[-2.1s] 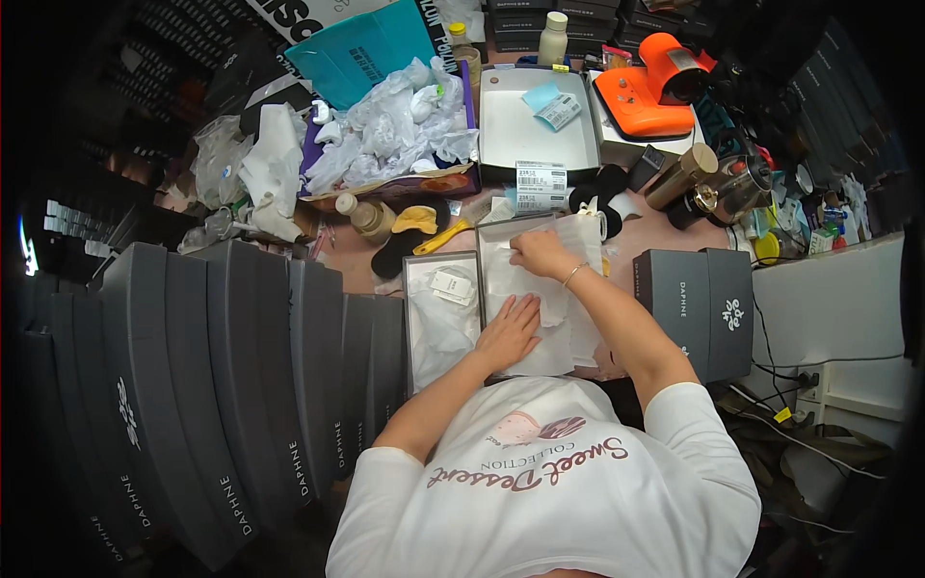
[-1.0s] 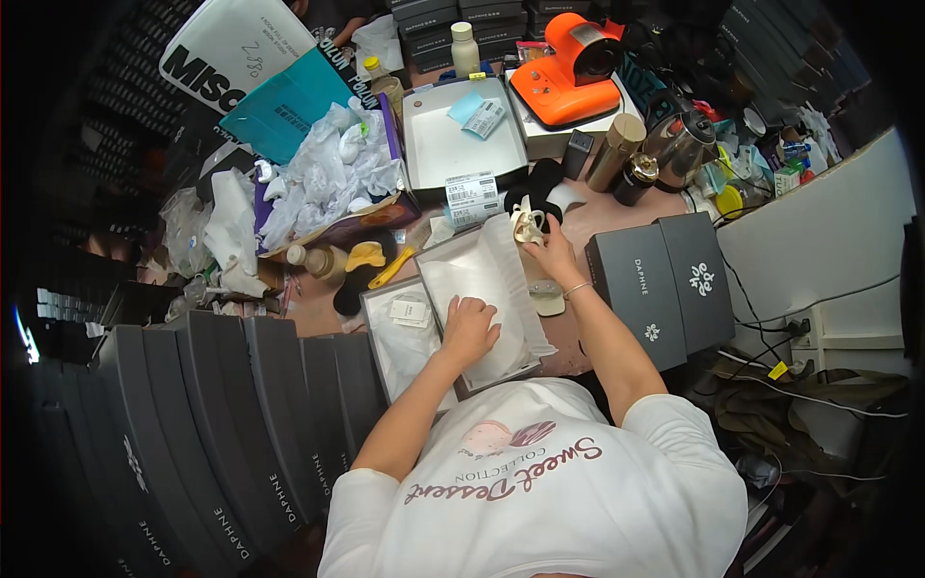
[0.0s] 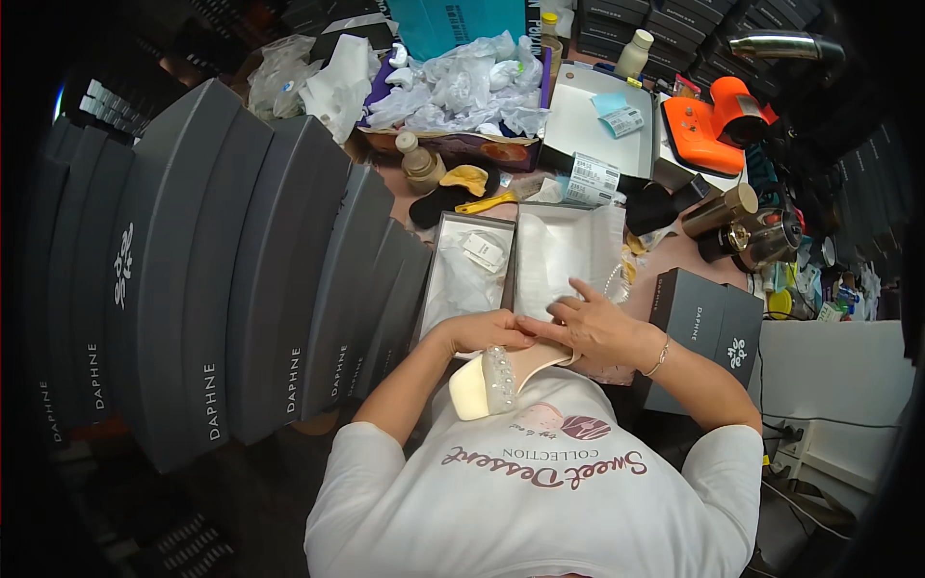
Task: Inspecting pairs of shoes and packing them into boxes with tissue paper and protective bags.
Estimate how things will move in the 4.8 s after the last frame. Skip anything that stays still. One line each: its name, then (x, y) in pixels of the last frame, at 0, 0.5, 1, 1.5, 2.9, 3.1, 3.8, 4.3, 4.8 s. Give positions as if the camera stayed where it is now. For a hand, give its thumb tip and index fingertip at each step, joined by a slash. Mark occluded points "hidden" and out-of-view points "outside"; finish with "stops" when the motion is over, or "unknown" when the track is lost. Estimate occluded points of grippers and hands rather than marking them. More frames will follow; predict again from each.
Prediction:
cream high-heeled sandal: (517, 370) (609, 278) (650, 283) (627, 302) (599, 402) (562, 391) (542, 433) (529, 430) (530, 461)
white protective shoe bag: (465, 280) (465, 280) (465, 280) (476, 299) (586, 303) (541, 354) (498, 422) (542, 434) (541, 457)
white paper tag: (484, 251) (493, 259) (525, 234) (559, 259) stops
left hand: (531, 342)/(541, 344) (477, 261)/(486, 241) (511, 234)/(512, 227) (495, 273)/(477, 268) (528, 329)/(544, 310) (488, 352)/(502, 331) (507, 414)/(530, 409) (481, 418)/(506, 415) (493, 457)/(521, 464)
right hand: (569, 359)/(528, 320) (614, 345)/(596, 314) (642, 344)/(633, 302) (635, 348)/(622, 297) (633, 432)/(587, 394) (576, 397)/(559, 363) (552, 436)/(551, 382) (534, 406)/(528, 381) (499, 390)/(492, 370)

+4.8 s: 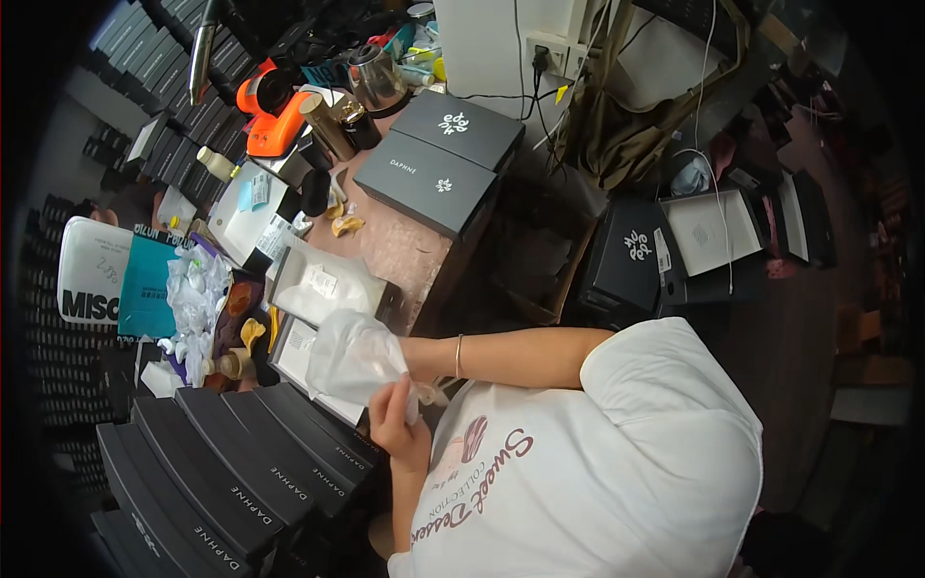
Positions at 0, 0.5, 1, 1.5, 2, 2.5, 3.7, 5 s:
cream high-heeled sandal: (414, 364) (445, 374) hidden hidden hidden hidden hidden hidden
white protective shoe bag: (357, 358) (433, 379) (436, 379) (420, 408) (351, 393) (305, 294) (353, 226) (315, 288)
left hand: (401, 401)/(399, 377) (390, 391)/(386, 371) (380, 390)/(380, 381) (456, 416)/(410, 384) (397, 391)/(384, 390) (327, 300)/(314, 299) (342, 354)/(332, 349) (350, 293)/(337, 291)
right hand: (366, 372)/(355, 371) (457, 391)/(442, 367) (459, 360)/(458, 353) (422, 431)/(409, 426) (373, 347)/(341, 339) (328, 263)/(331, 290) (348, 222)/(347, 220) (349, 247)/(333, 217)

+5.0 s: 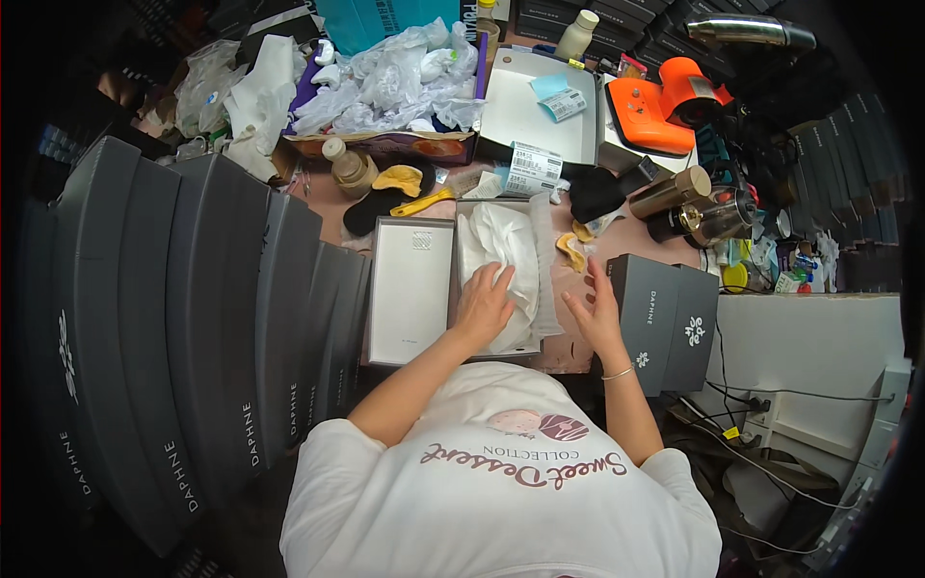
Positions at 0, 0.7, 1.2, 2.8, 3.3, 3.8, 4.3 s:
white protective shoe bag: (502, 264) (501, 268) (499, 263) (503, 291) (503, 291) hidden hidden
white tissue paper sheet: (545, 267) (548, 264) (549, 265) (501, 309) (505, 309) hidden hidden
grey shoebox lid: (412, 290) (412, 290) (412, 290) (415, 301) (594, 292) (513, 307) (510, 336)
grey shoebox base: (499, 280) (499, 280) (499, 280) (503, 305) (509, 304) (511, 320) (502, 343)
left hand: (509, 302)/(505, 284) (511, 294)/(506, 277) (518, 279)/(509, 269) (404, 350)/(411, 344) (546, 323)/(559, 318) (466, 354)/(453, 334) (447, 341)/(450, 330)
right hand: (564, 295)/(588, 258) (559, 297)/(553, 283) (555, 299)/(546, 289) (492, 384)/(499, 372) (624, 329)/(594, 316) (529, 330)/(529, 318) (515, 357)/(520, 339)

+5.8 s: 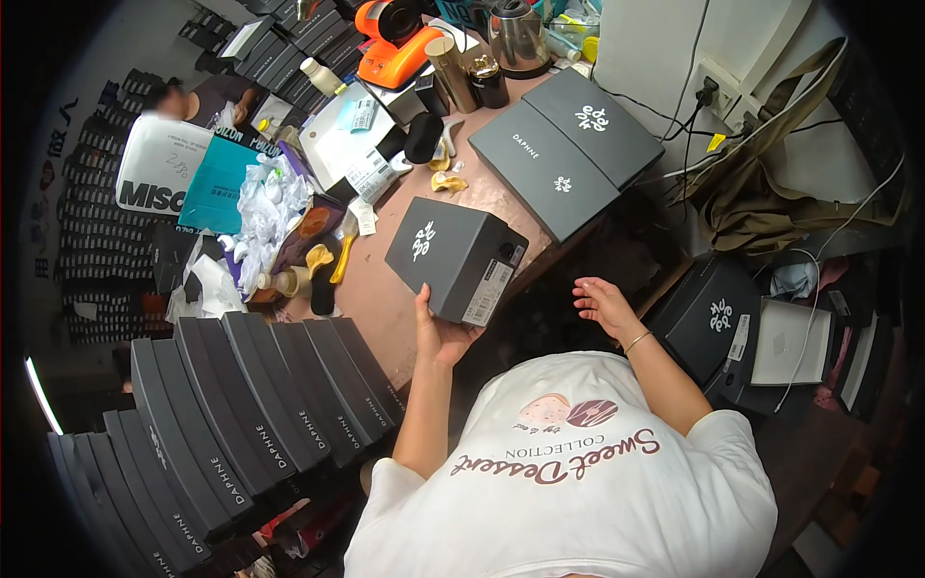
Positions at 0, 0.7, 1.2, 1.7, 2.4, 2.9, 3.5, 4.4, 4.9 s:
grey shoebox lid: (431, 246) (424, 245) (479, 186) (599, 103) stops
grey shoebox base: (478, 275) (475, 272) (514, 255) (606, 160) (585, 139) stops
grey shoebox lid: (159, 441) (159, 441) (159, 441) (159, 441) (159, 441) (162, 429) (409, 255) (372, 276) (353, 305)
grey shoebox base: (211, 439) (211, 439) (211, 439) (211, 439) (211, 439) (223, 441) (471, 311) (395, 235) (395, 235)
left hand: (423, 285)/(459, 281) (419, 284)/(456, 282) (463, 263)/(480, 253) (604, 152)/(569, 151) (448, 353)/(441, 341) (409, 422)/(397, 410) (407, 328)/(429, 310) (361, 314)/(372, 308) (422, 253)/(412, 234)
right hand: (585, 283)/(576, 284) (573, 290)/(565, 292) (602, 291)/(593, 292) (637, 293)/(627, 293) (407, 343)/(391, 326) (165, 426)/(162, 335) (458, 244)/(449, 241) (395, 314)/(398, 308) (450, 282)/(450, 267)

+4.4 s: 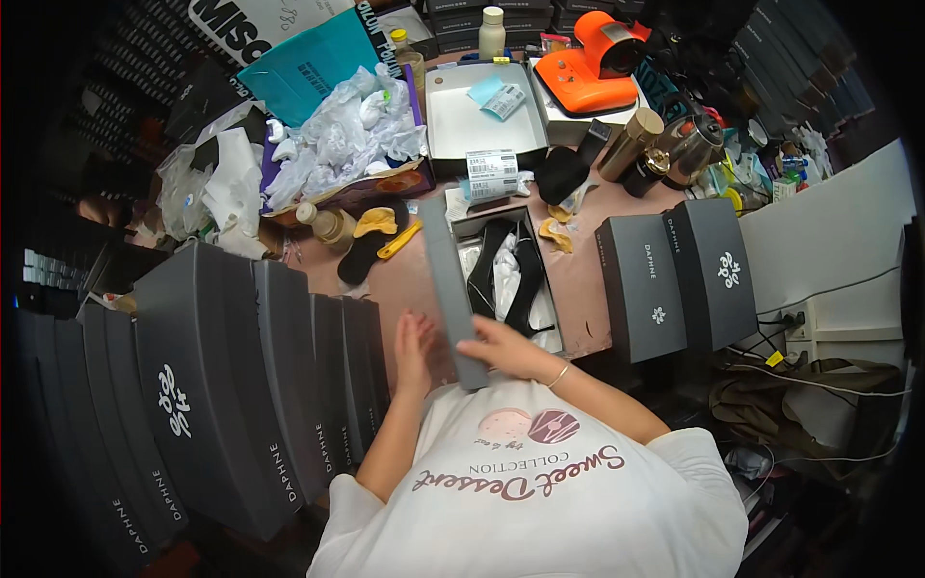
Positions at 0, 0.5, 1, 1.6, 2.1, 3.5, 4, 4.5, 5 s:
grey shoebox lid: (451, 293) (410, 310) stops
black pointed-toe pump: (526, 282) (531, 271) (542, 289) (454, 314) (446, 320) (438, 314) (462, 307) stops
white toe-shaper insert: hidden hidden hidden hidden (474, 273) (454, 309) (469, 289) (455, 308) (451, 295)
crumpled white tissue wad: (506, 260) (506, 260) (506, 260) (506, 260) (506, 260) (506, 260) (506, 260) (506, 260) (523, 246)
left hand: (407, 317)/(412, 309) (509, 297)/(510, 272) (520, 305)/(510, 286) (438, 299)/(464, 299) (424, 308)/(451, 304) (398, 306)/(434, 290) (444, 303)/(455, 289) (434, 306)/(462, 298) (453, 319)/(452, 303)
right hand: (461, 350)/(459, 340) (508, 331)/(514, 315) (537, 332)/(544, 325) (502, 292)/(503, 268) (522, 336)/(528, 307) (472, 328)/(451, 314) (475, 324)/(460, 300) (467, 330)/(458, 308) (529, 264)/(526, 262)

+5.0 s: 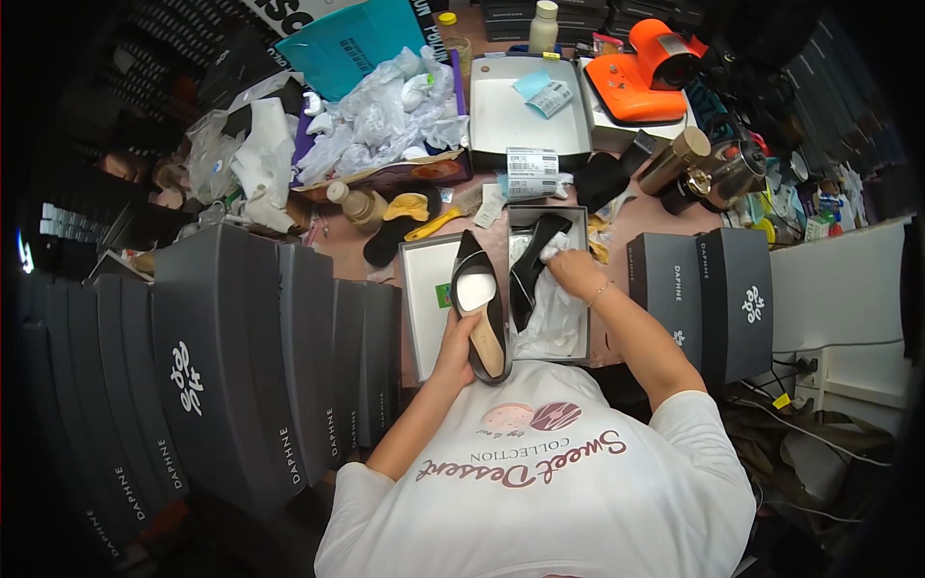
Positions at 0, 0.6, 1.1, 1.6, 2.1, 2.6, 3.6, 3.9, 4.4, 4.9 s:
black pointed-toe pump: (478, 308) (494, 306) (500, 311) (452, 268) (444, 286) (435, 305) stops
black pointed-toe pump: (530, 269) (530, 269) (530, 269) (530, 280) (443, 272) (476, 305) (474, 311) (475, 308) (472, 310) (480, 319)
crumpled white tissue wad: (554, 251) (483, 287) (485, 283) (443, 273) hidden hidden (441, 279) stops
crumpled white tissue wad: (553, 248) (553, 248) (553, 248) (509, 279) (464, 310) (485, 348) (504, 352) (502, 353) (500, 348) (495, 282)
white toe-shaper insert: hidden hidden hidden hidden hidden hidden (481, 298) (479, 293) (480, 279) hidden
white protective shoe bag: (552, 321) (552, 321) (552, 321) (552, 321) (552, 321) (547, 282) (558, 283) stops
left hand: (475, 315)/(475, 299) (480, 305)/(471, 288) (488, 321)/(476, 297) (447, 291)/(439, 274) (431, 258)/(461, 254) (465, 293)/(492, 297) (460, 289)/(496, 288) (458, 289)/(493, 290) (459, 294)/(492, 292) (463, 294)/(502, 290)
right hand: (556, 268)/(554, 265) (497, 295)/(496, 280) (487, 287)/(494, 250) (534, 251)/(528, 247) (531, 280)/(540, 278) (550, 312)/(547, 302) (489, 328)/(492, 315) (489, 322)/(493, 318) (499, 367)/(502, 331) (506, 297)/(499, 272)

